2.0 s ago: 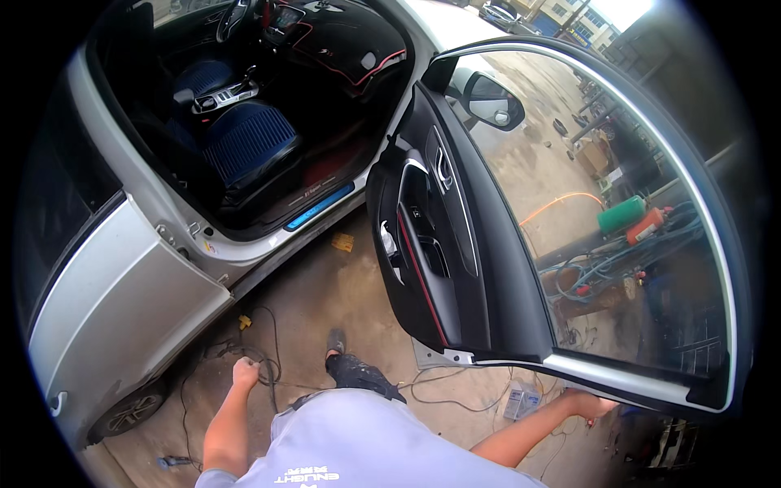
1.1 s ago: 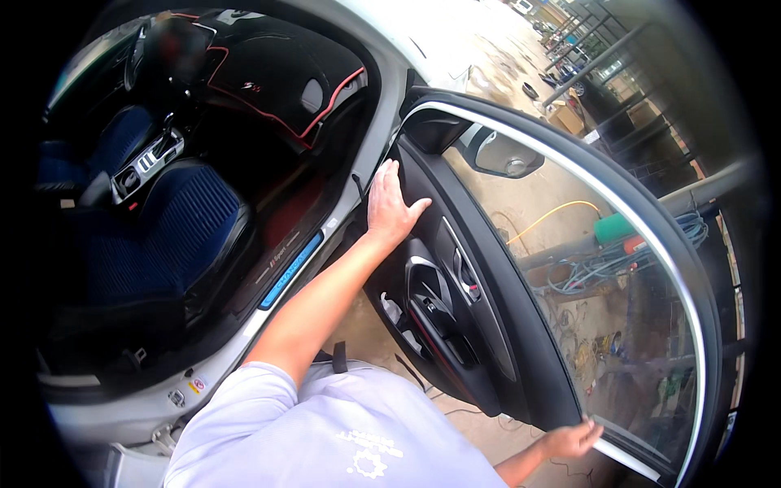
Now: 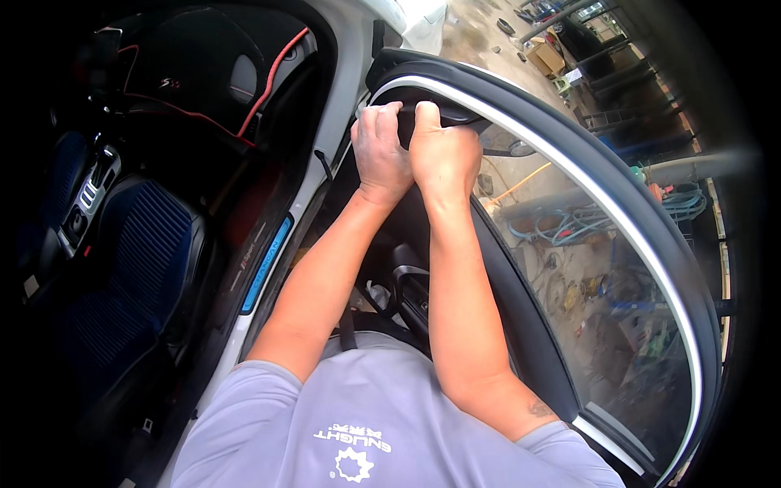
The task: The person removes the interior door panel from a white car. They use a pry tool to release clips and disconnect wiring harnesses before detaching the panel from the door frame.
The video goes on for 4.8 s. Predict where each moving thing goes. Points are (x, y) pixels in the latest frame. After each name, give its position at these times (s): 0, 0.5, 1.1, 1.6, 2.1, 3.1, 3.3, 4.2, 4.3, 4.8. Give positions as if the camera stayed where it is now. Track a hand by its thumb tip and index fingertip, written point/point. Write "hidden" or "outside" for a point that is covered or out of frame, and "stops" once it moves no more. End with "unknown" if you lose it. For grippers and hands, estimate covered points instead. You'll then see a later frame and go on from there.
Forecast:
left hand: (417, 130)/(401, 104) (425, 131)/(406, 105) (429, 131)/(405, 107) (428, 134)/(409, 112) (352, 230)/(339, 220) (352, 449)/(361, 445) (356, 469)/(366, 462) outside outside outside
right hand: (427, 109)/(429, 138) (434, 109)/(436, 136) (436, 106)/(436, 139) (439, 108)/(446, 137) (440, 104)/(455, 125) (329, 237)/(334, 232) (318, 331)/(319, 330) outside outside outside

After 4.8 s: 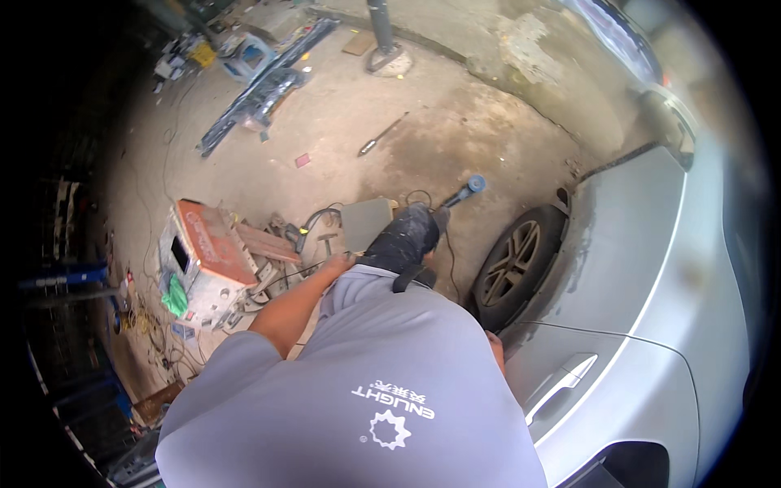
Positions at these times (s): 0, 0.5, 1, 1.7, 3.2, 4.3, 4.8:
metal pry tool: hidden hidden hidden hidden (669, 255) hidden (700, 172)
left hand: (353, 265)/(345, 267) (366, 210)/(361, 212) (427, 74)/(425, 75) (528, 57)/(522, 56) (658, 136)/(656, 135) (691, 158)/(690, 157) (689, 191)/(688, 191)
right hand: (479, 334)/(483, 342) (474, 314)/(466, 317) (524, 179)/(511, 187) (610, 98)/(604, 106) (668, 206)/(663, 208) (645, 263)/(645, 264) (696, 163)/(690, 162)

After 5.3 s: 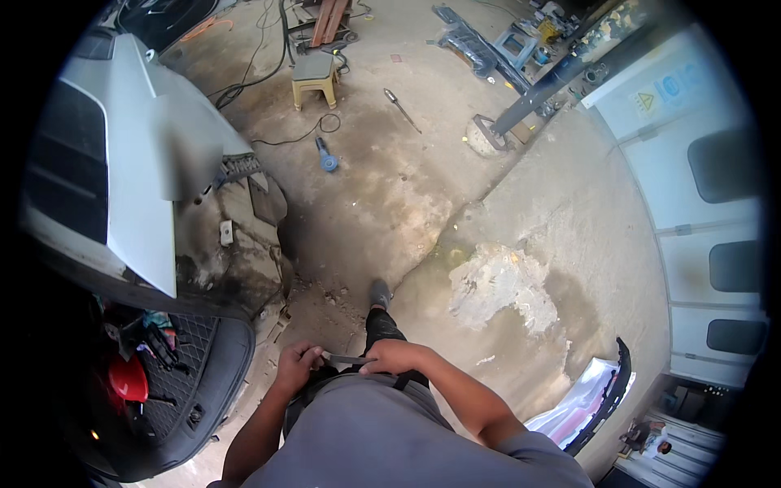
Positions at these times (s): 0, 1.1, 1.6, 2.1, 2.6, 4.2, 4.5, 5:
metal pry tool: (345, 359) (395, 112) (337, 20) (300, 4) (248, 4) outside outside hidden
left hand: (317, 351)/(319, 354) (363, 124)/(361, 131) (321, 51)/(324, 54) (290, 35)/(288, 39) (242, 30)/(242, 34) (172, 2)/(170, 5) (153, 3)/(150, 5) (132, 6)/(123, 8)
right hand: (363, 371)/(372, 368) (469, 87)/(472, 99) (353, 22)/(353, 34) (300, 8)/(301, 16) (255, 3)/(257, 9) outside outside unknown

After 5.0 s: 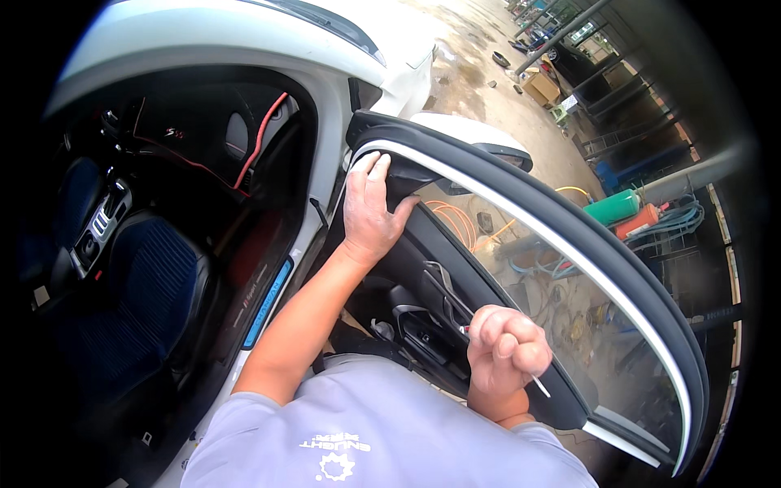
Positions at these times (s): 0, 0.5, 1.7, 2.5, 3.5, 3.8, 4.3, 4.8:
metal pry tool: (476, 327) (420, 239) (260, 85) (383, 108) (441, 291) (404, 278) (375, 286) (388, 288)
black triangular trim cover: (403, 178) (410, 178) hidden (402, 205) (332, 221) (332, 234) (344, 235) (349, 245)
left hand: (409, 198)/(386, 158) (412, 195)/(402, 169) (414, 193)/(397, 166) (398, 218)/(392, 211) (348, 235)/(327, 212) (331, 247)/(327, 233) (333, 261)/(346, 246) (384, 183)/(380, 175)
right hand: (504, 343)/(517, 359) (382, 302)/(389, 320) (282, 131)/(288, 133) (365, 41)/(371, 27) (412, 275)/(413, 285) (381, 264)/(385, 283) (354, 271)/(352, 268) (367, 270)/(370, 289)

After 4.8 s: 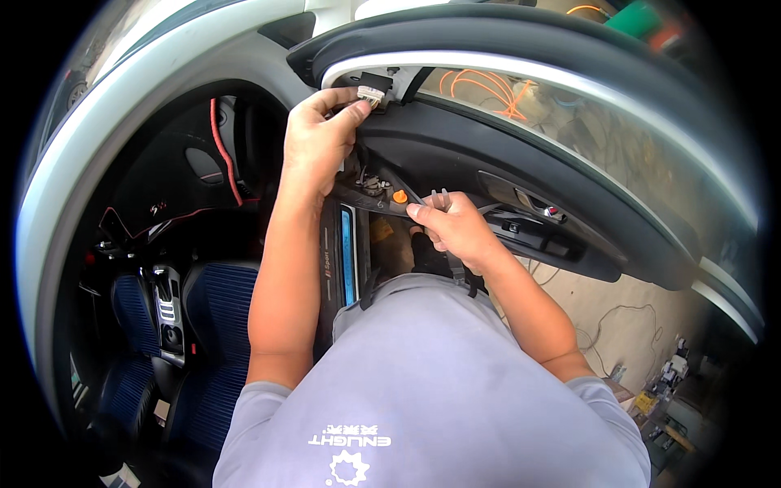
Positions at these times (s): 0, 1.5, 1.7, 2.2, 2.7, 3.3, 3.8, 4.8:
metal pry tool: (444, 213) (485, 222) (481, 223) (477, 187) (466, 205) (458, 211) (459, 209) (457, 201)
black triangular trim cover: (376, 193) (419, 174) (414, 173) (397, 191) (377, 191) (372, 185) (373, 173) (388, 182)
left hand: (369, 107)/(361, 99) (338, 135)/(346, 128) (346, 132)/(352, 118) (361, 98)/(378, 106) (364, 91)/(368, 99) (350, 133)/(362, 109) (310, 72)/(297, 48) (314, 85)/(307, 82)
right hand: (411, 207)/(425, 224) (475, 164)/(490, 181) (470, 159)/(483, 177) (447, 164)/(463, 189) (431, 168)/(448, 191) (419, 179)/(437, 199) (424, 195)/(436, 212) (425, 191)/(432, 200)

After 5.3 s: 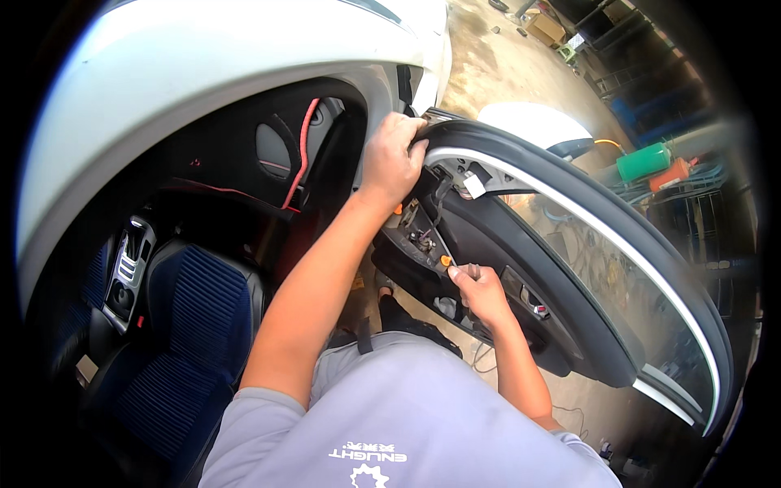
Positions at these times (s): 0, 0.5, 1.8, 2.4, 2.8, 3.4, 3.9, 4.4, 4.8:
black triangular trim cover: (419, 239) (416, 233) (408, 271) (422, 271) (426, 271) (425, 267) (428, 272) (421, 258) (420, 256)
left hand: (423, 141)/(423, 129) (417, 128)/(416, 119) (405, 156)/(411, 142) (417, 155)/(415, 145) (417, 156)/(416, 146) (413, 156)/(413, 148) (416, 162)/(414, 154) (426, 142)/(421, 134) (423, 145)/(425, 140)
right hand: (451, 270)/(451, 278) (447, 275)/(448, 288) (455, 284)/(459, 295) (457, 285)/(466, 294) (459, 284)/(471, 293) (460, 281)/(474, 292) (462, 280)/(471, 290) (457, 275)/(467, 286) (456, 274)/(464, 284)

